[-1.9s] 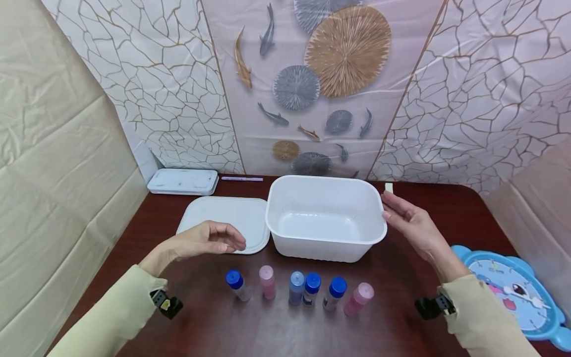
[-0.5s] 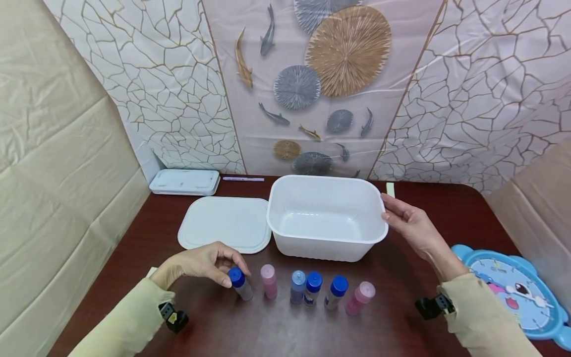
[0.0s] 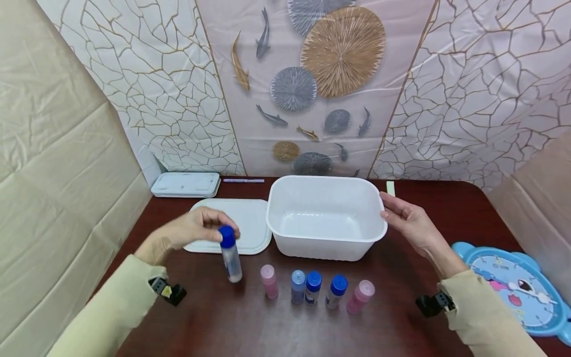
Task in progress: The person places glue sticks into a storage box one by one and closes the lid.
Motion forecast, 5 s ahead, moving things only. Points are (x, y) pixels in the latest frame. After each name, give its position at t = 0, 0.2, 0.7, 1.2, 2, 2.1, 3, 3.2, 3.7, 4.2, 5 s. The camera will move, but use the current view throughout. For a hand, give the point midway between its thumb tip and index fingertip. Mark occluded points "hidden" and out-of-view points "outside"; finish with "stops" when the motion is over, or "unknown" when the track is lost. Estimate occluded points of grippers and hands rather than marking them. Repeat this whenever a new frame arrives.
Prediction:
blue-capped white glue stick: (230, 254) (240, 216) (321, 182) (348, 206) (352, 209) stops
pink glue stick: (269, 282) (269, 282) (269, 282) (269, 282) (269, 282) (269, 282) (269, 282) (269, 282) (269, 282) (270, 281) (298, 199)
left hand: (239, 234) (250, 193) (328, 162) (359, 190) (364, 197) (365, 197) (334, 205) (302, 235) (276, 268) (278, 280) (307, 181)

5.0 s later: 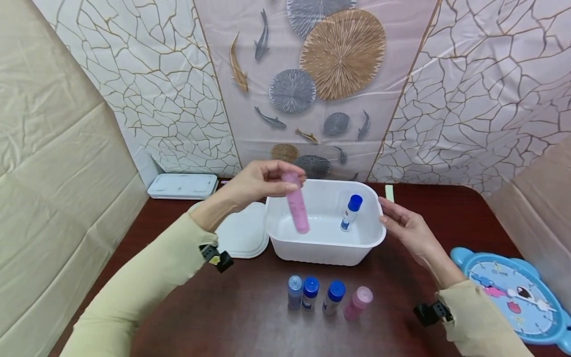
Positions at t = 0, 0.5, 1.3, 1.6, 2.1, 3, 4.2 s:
pink glue stick: (296, 202) (341, 224) (354, 233) stops
light blue glue stick: (294, 292) (294, 292) (294, 292) (294, 292) (294, 292) (295, 292) (303, 206)
left hand: (305, 184) (356, 213) (368, 232) (368, 235) (344, 228) (301, 283) (305, 187)

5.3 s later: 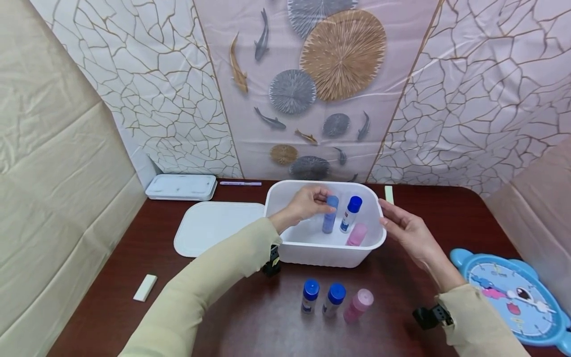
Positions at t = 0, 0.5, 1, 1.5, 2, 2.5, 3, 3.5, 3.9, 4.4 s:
blue-capped white glue stick: (310, 296) (310, 296) (310, 296) (310, 295) (310, 295) (315, 249) (328, 218) (331, 228) stops
left hand: (339, 203) (339, 200) (324, 247) (319, 285) (321, 291) (326, 228) (337, 204) (344, 221) (344, 224) (341, 216)

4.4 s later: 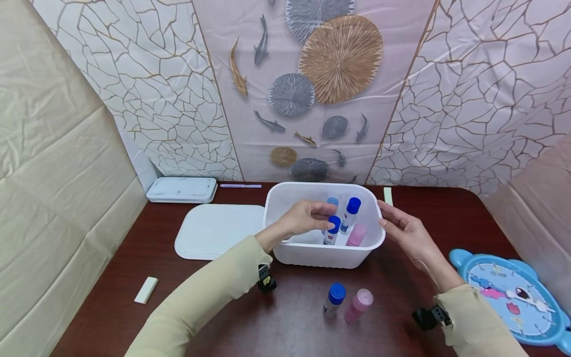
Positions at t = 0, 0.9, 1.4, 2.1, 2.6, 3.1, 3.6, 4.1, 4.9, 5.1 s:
blue-capped white glue stick: (334, 300) (334, 299) (335, 300) (326, 283) (302, 206) (301, 205) (303, 209) stops
left hand: (340, 217) (345, 285) (347, 295) (339, 266) (311, 188) (311, 194) (314, 201) (314, 206) (326, 211) (353, 251)

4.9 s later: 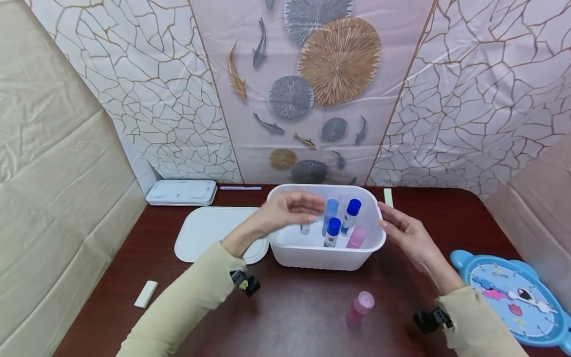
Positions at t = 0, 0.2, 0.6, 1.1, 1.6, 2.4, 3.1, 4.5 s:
pink glue stick: (360, 308) (360, 308) (360, 308) (359, 309) (351, 288) (304, 223) (304, 233) (298, 234)
left hand: (326, 213) (353, 253) (372, 293) (374, 305) (364, 271) (313, 210) (314, 232) (203, 206)

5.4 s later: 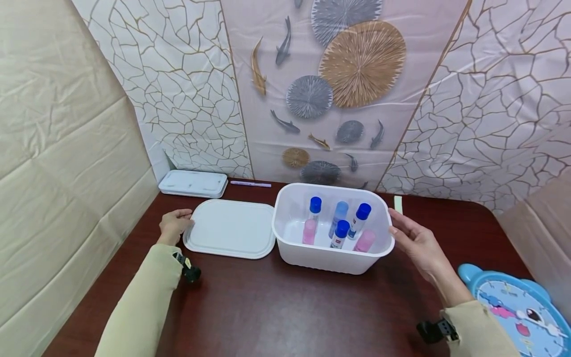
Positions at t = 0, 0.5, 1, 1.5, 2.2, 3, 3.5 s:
white storage box lid: (229, 228) (229, 227) (224, 227) (215, 210) (240, 190) (316, 191) (348, 171)
left hand: (199, 217) (197, 217) (190, 212) (178, 196) (195, 166) (257, 174) (278, 165)
right hand: (393, 218) (392, 219) (393, 219) (415, 206) (325, 205) (385, 196) (414, 183)

